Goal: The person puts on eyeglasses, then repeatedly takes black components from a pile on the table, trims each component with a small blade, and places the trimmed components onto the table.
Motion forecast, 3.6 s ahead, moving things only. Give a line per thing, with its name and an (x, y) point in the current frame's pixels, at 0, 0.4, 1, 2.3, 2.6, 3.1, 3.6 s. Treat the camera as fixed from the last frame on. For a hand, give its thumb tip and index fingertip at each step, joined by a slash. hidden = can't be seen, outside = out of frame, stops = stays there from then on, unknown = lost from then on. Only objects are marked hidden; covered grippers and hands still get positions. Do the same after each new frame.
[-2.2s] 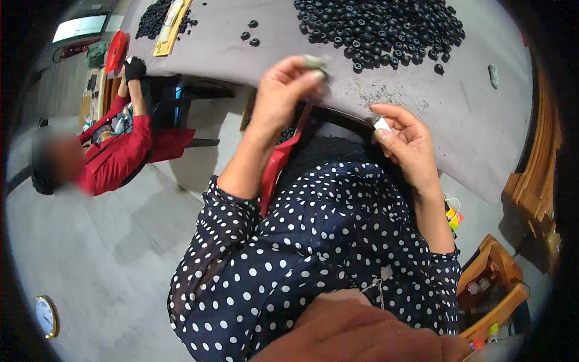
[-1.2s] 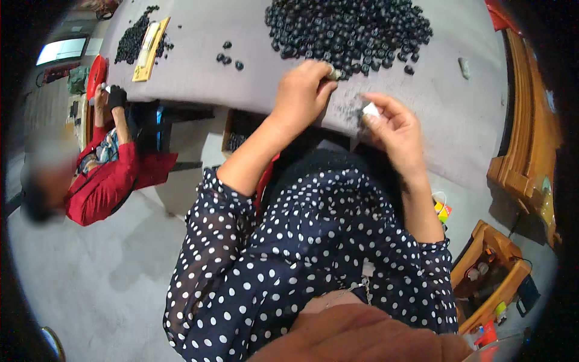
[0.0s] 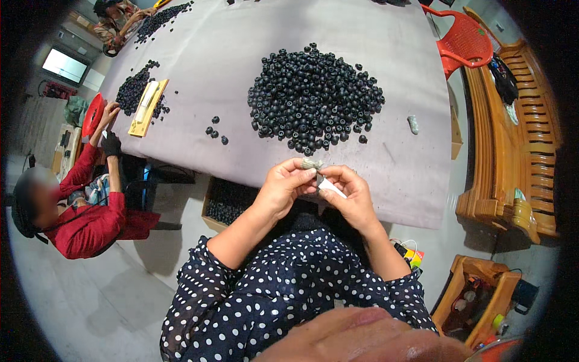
small white-handled blade: (329, 186) (318, 190) (317, 190) (321, 190) (318, 194) (319, 194) (353, 171)
round black component: (316, 173) (318, 174) (313, 179) (312, 184) (311, 184) (310, 184) hidden
left hand: (309, 172)/(313, 168) (306, 168)/(308, 169) (301, 172)/(307, 176) (303, 178)/(304, 178) (301, 176)/(303, 177) (303, 179)/(303, 180) (190, 117)/(188, 115)
right hand: (324, 192)/(322, 174) (322, 197)/(319, 172) (319, 197)/(315, 176) (321, 195)/(315, 180) (318, 198)/(313, 180) (320, 199)/(314, 182) (360, 172)/(357, 158)

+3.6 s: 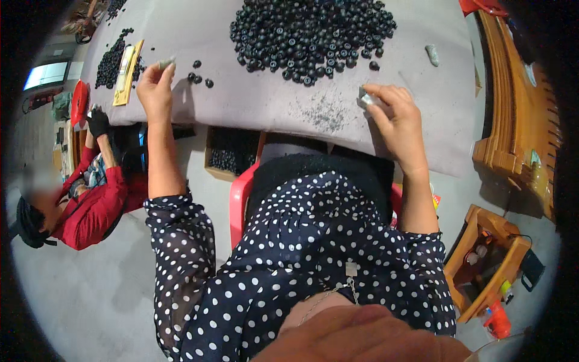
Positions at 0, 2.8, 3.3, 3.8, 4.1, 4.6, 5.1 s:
small white-handled blade: (368, 100) (373, 113) (373, 113) (373, 113) (365, 95) (371, 96) (391, 109)
left hand: (172, 67)/(170, 65) (183, 77)/(174, 7) (225, 85)/(221, 34) (237, 87)/(235, 48) (282, 83)/(283, 73) (294, 82)/(292, 71) (294, 86)/(288, 66)

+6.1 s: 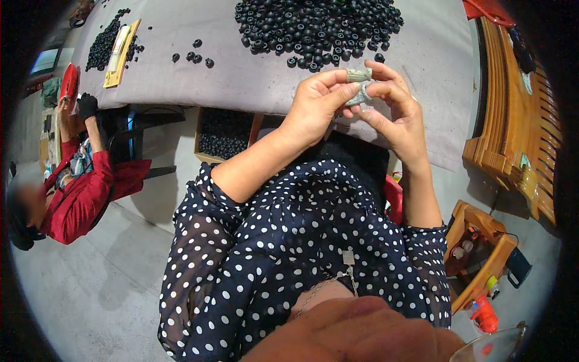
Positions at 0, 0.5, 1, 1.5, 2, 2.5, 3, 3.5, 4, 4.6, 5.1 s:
small white-handled blade: (404, 100) (404, 100) (404, 100) (404, 100) (404, 100) (404, 100) (388, 84) (405, 107) stops
speckled blue-grey finger guard: (358, 95) (352, 106) (359, 65) (334, 70) (363, 87) (334, 78) (396, 73) (362, 84) (358, 73) (367, 71) (367, 69)
left hand: (355, 86)/(363, 80) (356, 87)/(358, 79) (333, 59)/(349, 59) (350, 68)/(366, 80) (361, 58)/(382, 71) (362, 78)/(376, 83) (283, 69)/(283, 58) (349, 78)/(352, 64) (359, 90)/(358, 84) (345, 93)/(346, 89) (346, 102)/(345, 95)
right hand: (365, 109)/(368, 96) (365, 113)/(363, 102) (357, 109)/(364, 78) (351, 111)/(341, 84) (349, 107)/(349, 74) (344, 101)/(345, 75) (391, 92)/(398, 75) (360, 107)/(361, 81) (374, 101)/(352, 70) (359, 93)/(357, 75) (358, 93)/(356, 75)

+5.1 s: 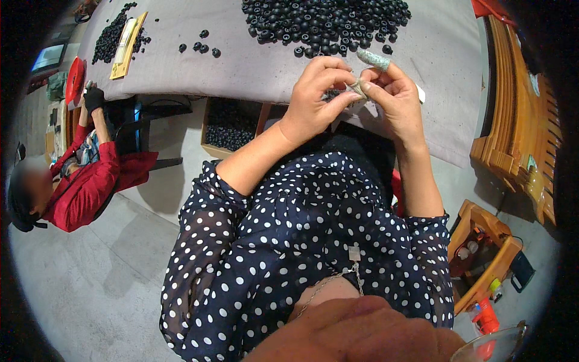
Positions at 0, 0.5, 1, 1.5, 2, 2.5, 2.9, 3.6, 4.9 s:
small white-handled blade: (420, 93) (420, 93) (420, 93) (420, 93) (420, 93) (420, 93) (420, 93) (420, 93) (368, 83)
round black component: (299, 52) (299, 52) (299, 52) (299, 52) (299, 52) (299, 52) (299, 52) (299, 52) (306, 69)
speckled blue-grey finger guard: (374, 59) (375, 53) (351, 46) (348, 37) (352, 24) (336, 23) (325, 47) (352, 53) (374, 73)
left hand: (352, 91)/(351, 84) (347, 85)/(347, 79) (345, 86)/(352, 77) (335, 82)/(344, 60) (359, 112)/(334, 44) (350, 105)/(330, 48) (337, 98)/(341, 64) (324, 99)/(344, 76) (297, 66)/(304, 60)
right hand: (365, 83)/(363, 64) (361, 79)/(370, 78) (353, 74)/(356, 66) (345, 60)/(341, 46) (344, 55)/(342, 30) (339, 52)/(337, 39) (337, 70)/(334, 54) (338, 86)/(343, 51) (376, 89)/(370, 84)

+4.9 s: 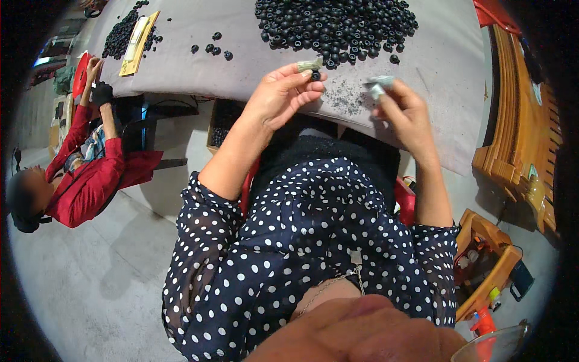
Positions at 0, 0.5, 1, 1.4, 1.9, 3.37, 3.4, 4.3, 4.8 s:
small white-handled blade: (376, 92) (355, 88) (363, 92) (372, 100) (366, 105) (365, 113) (364, 114) (358, 117) (357, 119)
round black component: (316, 76) (326, 79) (336, 90) (350, 106) (352, 108) (339, 103) (339, 103) (333, 112) (333, 114)
speckled blue-grey finger guard: (381, 81) (354, 78) (367, 78) (375, 83) (364, 88) (358, 94) (358, 95) (349, 103) (347, 105)
left hand: (307, 72)/(314, 67) (320, 78)/(329, 73) (331, 86)/(340, 81) (350, 98)/(355, 82) (350, 103)/(354, 89) (332, 100)/(337, 78) (332, 101)/(337, 78) (327, 108)/(340, 85) (328, 111)/(341, 84)
right hand: (383, 97)/(377, 93) (355, 95)/(344, 81) (359, 98)/(357, 75) (360, 104)/(364, 81) (355, 113)/(354, 90) (354, 129)/(347, 100) (353, 129)/(346, 100) (352, 131)/(338, 109) (351, 133)/(335, 110)

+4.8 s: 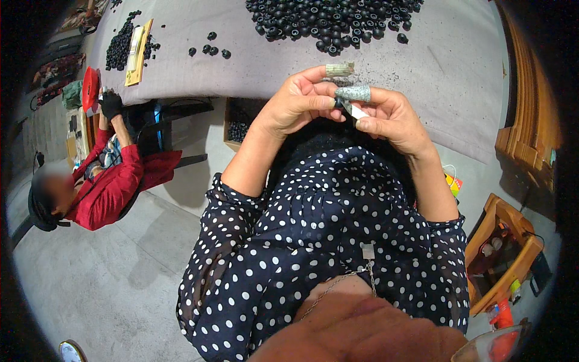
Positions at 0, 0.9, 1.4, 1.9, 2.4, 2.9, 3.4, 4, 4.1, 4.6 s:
small white-handled blade: (357, 112) (359, 120) (359, 118) (359, 110) (362, 118) (360, 115) (372, 107) (374, 106) (373, 104) (382, 101)
round black component: (339, 103) (342, 105) (341, 104) (342, 106) (343, 105) (343, 109) (352, 111) (353, 121) (351, 121) (344, 103)
speckled blue-grey finger guard: (354, 93) (356, 95) (356, 97) (357, 96) (356, 96) (356, 97) (362, 98) (361, 106) (358, 106) (365, 93)
left hand: (333, 101)/(346, 70) (336, 98)/(348, 72) (335, 98)/(349, 74) (337, 98)/(353, 78) (335, 95)/(352, 78) (338, 99)/(353, 80) (347, 102)/(360, 79) (348, 116)/(363, 86) (346, 115)/(360, 85) (337, 104)/(344, 64)
right hand: (359, 123)/(342, 98) (359, 132)/(344, 101) (358, 130)/(344, 101) (356, 123)/(344, 101) (359, 130)/(345, 100) (358, 130)/(345, 106) (359, 115)/(352, 101) (359, 112)/(355, 108) (360, 113)/(355, 109) (371, 105)/(361, 99)

